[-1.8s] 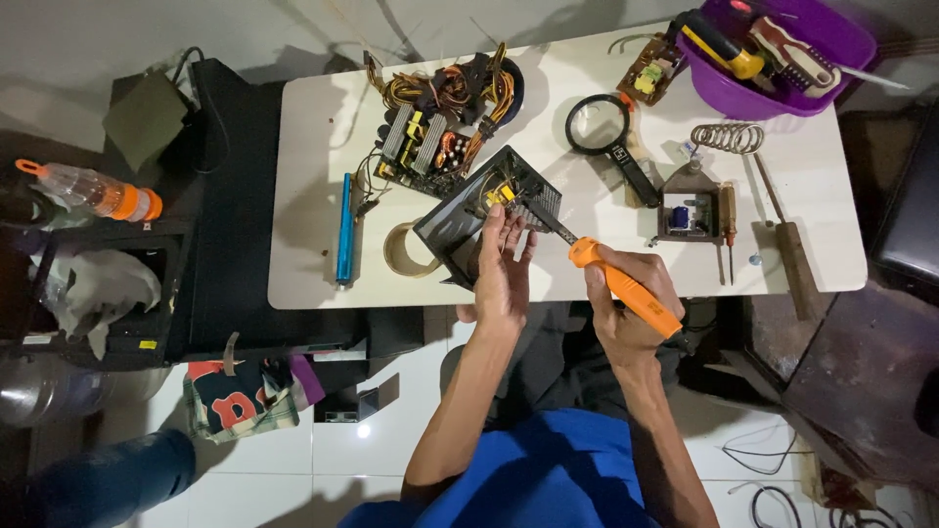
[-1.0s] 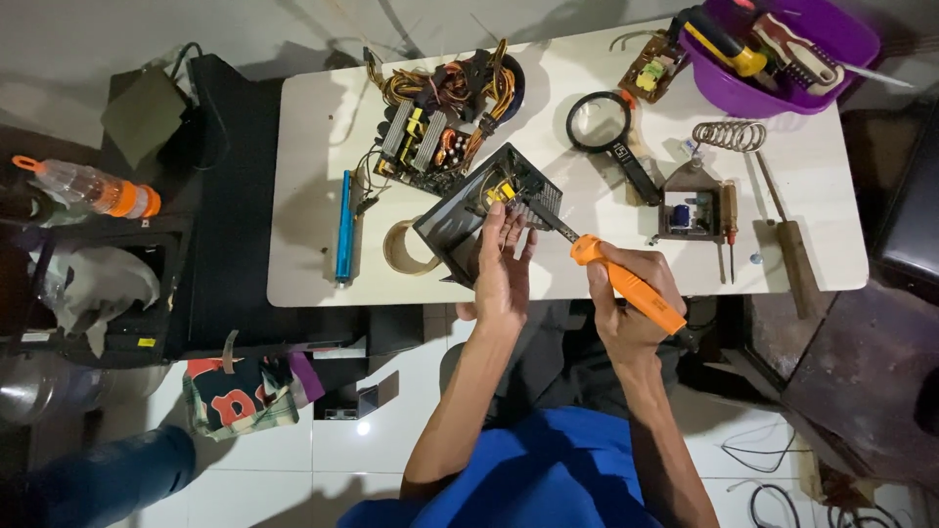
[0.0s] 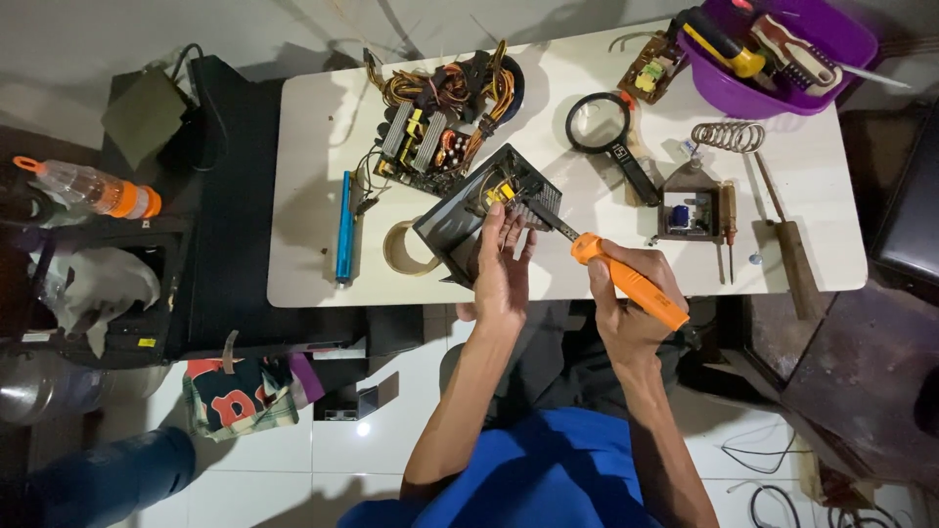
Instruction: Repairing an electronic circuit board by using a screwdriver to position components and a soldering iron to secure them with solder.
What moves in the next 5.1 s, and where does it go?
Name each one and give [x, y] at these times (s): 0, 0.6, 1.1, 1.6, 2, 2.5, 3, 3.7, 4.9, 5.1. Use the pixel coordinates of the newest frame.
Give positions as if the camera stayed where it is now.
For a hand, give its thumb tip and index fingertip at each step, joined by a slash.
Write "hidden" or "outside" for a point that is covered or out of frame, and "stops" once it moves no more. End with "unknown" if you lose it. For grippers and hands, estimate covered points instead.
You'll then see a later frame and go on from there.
orange soldering iron: [599, 258] [626, 272] [631, 275] [634, 277] [624, 274] [634, 268] [652, 261] [680, 270] [654, 293] [659, 292]
left hand: [497, 210]/[505, 205] [496, 210]/[504, 204] [498, 211]/[506, 209] [498, 210]/[505, 206] [497, 210]/[504, 206] [496, 209]/[502, 209] [492, 211]/[501, 207] [471, 250]/[473, 236] [505, 236]/[534, 155] [503, 241]/[536, 158]
right hand: [598, 254]/[609, 245] [628, 266]/[636, 260] [630, 267]/[638, 265] [636, 272]/[643, 269] [625, 268]/[632, 262] [633, 262]/[645, 253] [657, 261]/[671, 248] [691, 272]/[688, 254] [662, 294]/[666, 284] [669, 292]/[667, 280]

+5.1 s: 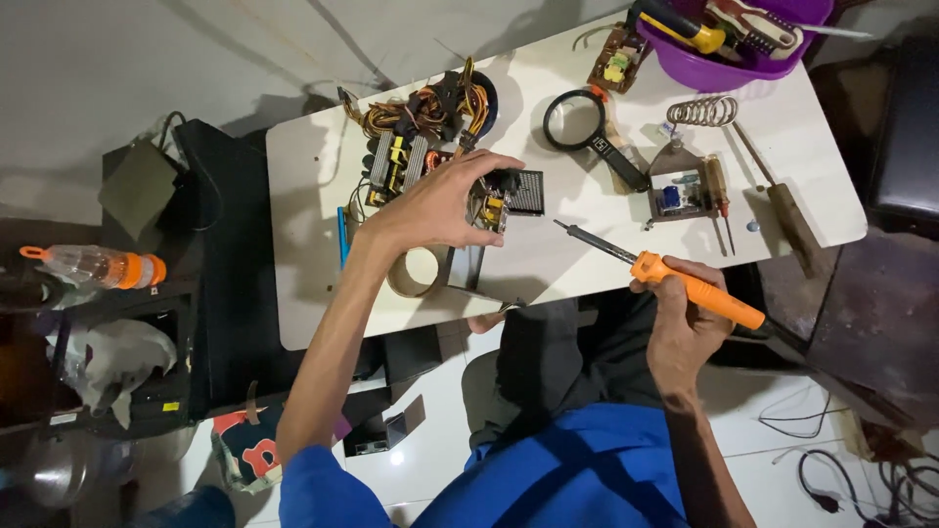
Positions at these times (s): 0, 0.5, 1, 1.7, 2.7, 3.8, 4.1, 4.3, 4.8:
orange soldering iron: [663, 274] [656, 259] [573, 214] [566, 216] [612, 272] [583, 278] stops
right hand: [673, 273]/[670, 261] [652, 269]/[663, 247] [517, 256]/[555, 222] [532, 259]/[549, 210] [613, 280]/[640, 253] [574, 277]/[590, 259] [574, 276]/[586, 260] [586, 269]/[592, 256] [580, 274]/[589, 262]

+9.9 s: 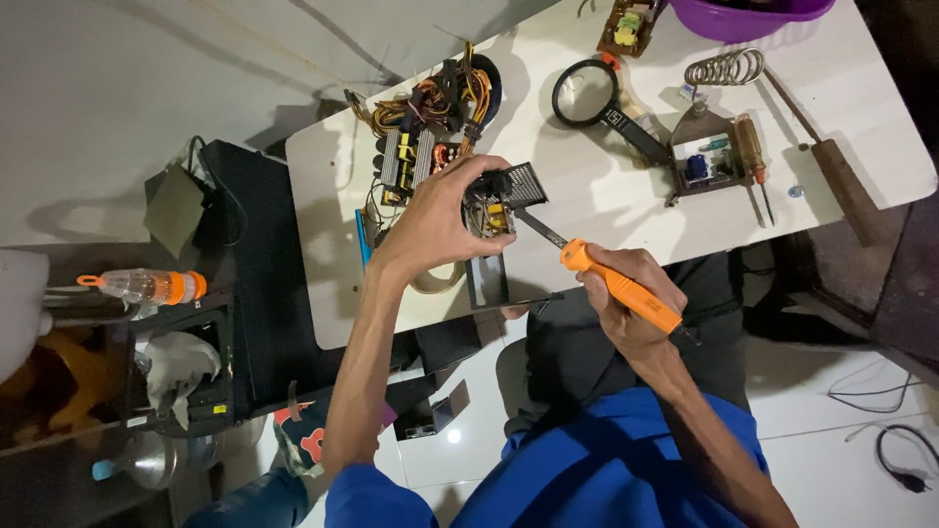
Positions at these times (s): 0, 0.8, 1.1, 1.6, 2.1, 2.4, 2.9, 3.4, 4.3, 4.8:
orange soldering iron: [588, 265] [588, 263] [588, 261] [588, 262] [589, 262] [588, 261] [590, 260] [592, 261] [642, 268] [602, 259]
right hand: [585, 256]/[593, 243] [585, 255]/[592, 246] [586, 257]/[591, 243] [582, 250]/[592, 244] [585, 258]/[593, 244] [586, 250]/[592, 241] [587, 255]/[595, 242] [592, 258]/[597, 245] [645, 267]/[648, 253] [601, 246]/[610, 252]

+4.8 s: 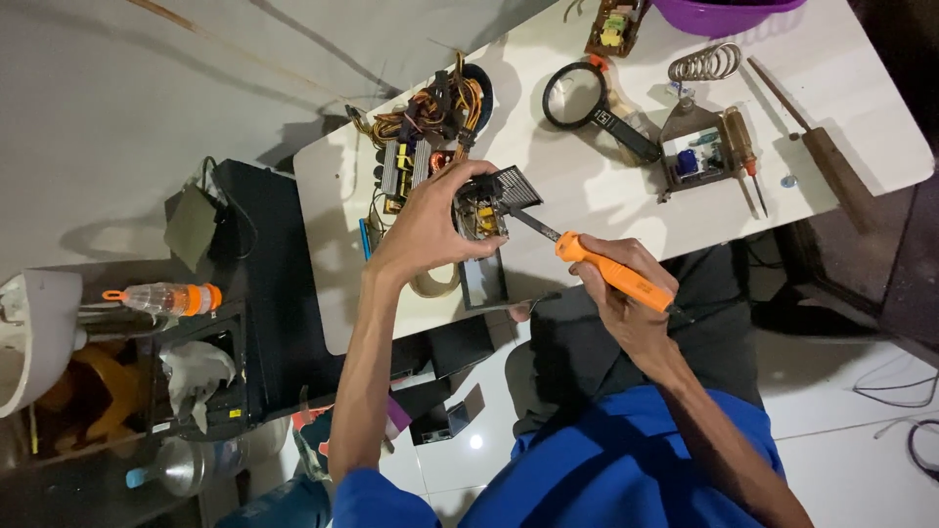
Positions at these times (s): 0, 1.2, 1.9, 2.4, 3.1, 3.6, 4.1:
right hand: [581, 243]/[590, 248] [568, 265]/[573, 245] [569, 262]/[573, 243] [568, 256]/[577, 238] [566, 264]/[570, 245] stops

